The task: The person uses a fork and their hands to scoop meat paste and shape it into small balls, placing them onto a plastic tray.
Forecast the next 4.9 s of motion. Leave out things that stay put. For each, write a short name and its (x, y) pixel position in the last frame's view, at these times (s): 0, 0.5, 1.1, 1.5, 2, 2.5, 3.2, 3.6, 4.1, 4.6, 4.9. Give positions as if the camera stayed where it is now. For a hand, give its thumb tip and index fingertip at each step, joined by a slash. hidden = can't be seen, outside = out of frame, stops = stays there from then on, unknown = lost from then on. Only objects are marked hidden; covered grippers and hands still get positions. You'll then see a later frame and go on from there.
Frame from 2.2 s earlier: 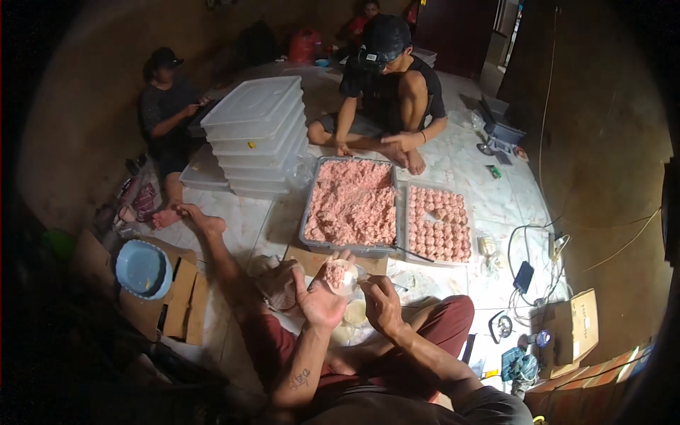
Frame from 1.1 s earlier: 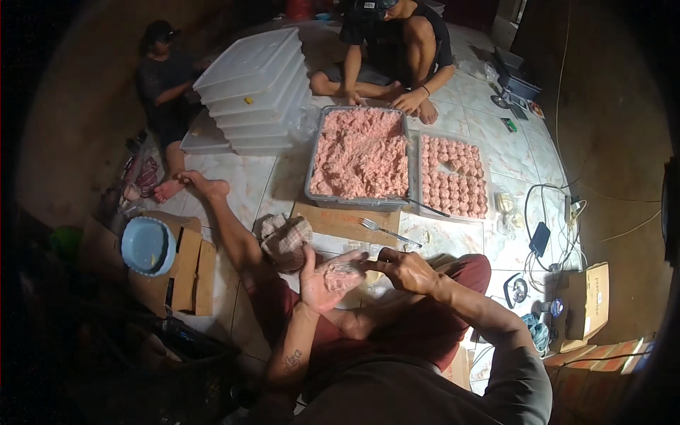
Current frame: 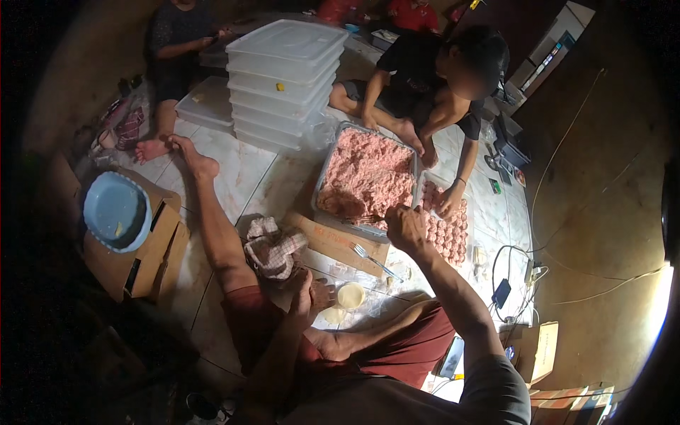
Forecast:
metal fork: (382, 218) (369, 225) (375, 257) (357, 214) (338, 277) (338, 287) (333, 268) (337, 286) (343, 257) (338, 294) (350, 284)
meat paste dumpling in wrapper: (318, 294) (329, 275) (306, 275) (311, 281) (317, 270) (315, 280) (310, 290) (314, 274) (286, 258) (305, 266) (304, 280)
left hand: (307, 270)/(325, 284) (299, 253)/(337, 259) (289, 255)/(322, 261) (297, 265)/(320, 270) (282, 253)/(317, 249) (282, 259)/(321, 263) (319, 293)/(324, 285) (339, 276)/(326, 264) (270, 266)/(303, 230) (338, 281)/(320, 272) (334, 289)/(314, 275)
right hand: (389, 216)/(390, 216) (382, 233)/(376, 230) (387, 266)/(378, 257) (366, 221)/(361, 216) (354, 280)/(343, 270) (356, 302)/(343, 290) (340, 275)/(338, 269) (340, 291)/(335, 288) (353, 280)/(347, 270) (342, 300)/(333, 301) (348, 295)/(342, 297)

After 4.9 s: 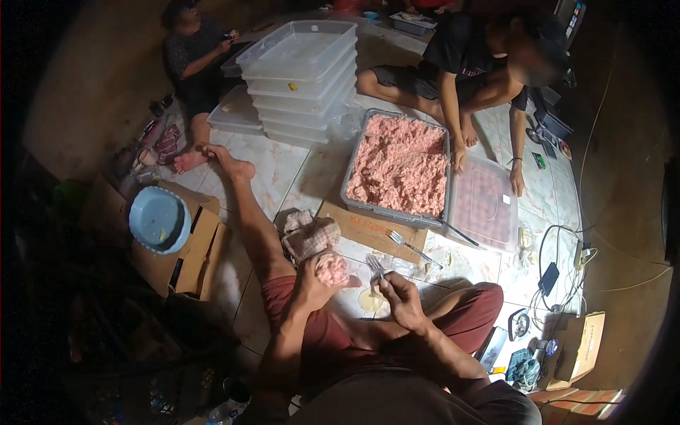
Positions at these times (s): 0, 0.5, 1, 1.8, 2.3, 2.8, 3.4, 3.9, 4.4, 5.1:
metal fork: (379, 272) (382, 284) (376, 278) (397, 270) (374, 285) (380, 283) (383, 275) (382, 273) (375, 281) (370, 285)
meat paste dumpling in wrapper: (331, 270) (333, 268) (349, 270) (331, 284) (351, 277) (346, 282) (358, 272) (353, 274) (348, 279) (357, 278)
left hand: (361, 278)/(341, 265) (364, 285)/(348, 261) (371, 295)/(357, 272) (356, 294)/(346, 278) (371, 281)/(360, 271) (372, 289)/(362, 274) (376, 281)/(363, 270) (372, 280)/(364, 271) (368, 283)/(362, 269) (371, 275)/(357, 273)
right hand: (377, 284)/(371, 286) (383, 293)/(376, 298) (381, 291)/(375, 291) (400, 285)/(398, 281) (399, 295)/(394, 288) (399, 304)/(390, 292) (404, 299)/(396, 287) (403, 299)/(394, 286) (400, 295)/(395, 288) (395, 301)/(388, 293)

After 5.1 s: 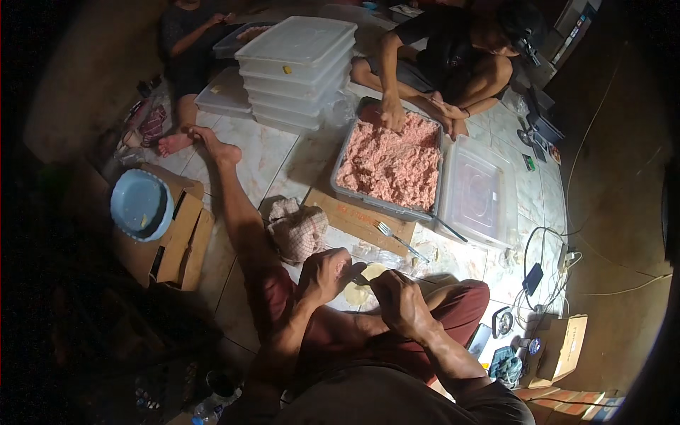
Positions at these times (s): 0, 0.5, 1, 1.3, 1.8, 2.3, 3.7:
metal fork: (359, 278) (410, 200) (372, 257) (370, 270) hidden hidden hidden
meat paste dumpling in wrapper: (343, 270) (329, 287) (343, 260) (340, 261) (330, 253) hidden (462, 219)
left hand: (359, 268)/(345, 265) (359, 307)/(355, 281) (371, 266)/(355, 258) (365, 275)/(352, 260) (357, 270)/(345, 251) (403, 226)/(403, 206) (296, 214)/(290, 208)
right hand: (384, 295)/(377, 287) (411, 199)/(410, 197) (397, 281)/(389, 271) (393, 279)/(388, 275) (404, 201)/(406, 202) (400, 223)/(404, 210) (341, 241)/(356, 213)

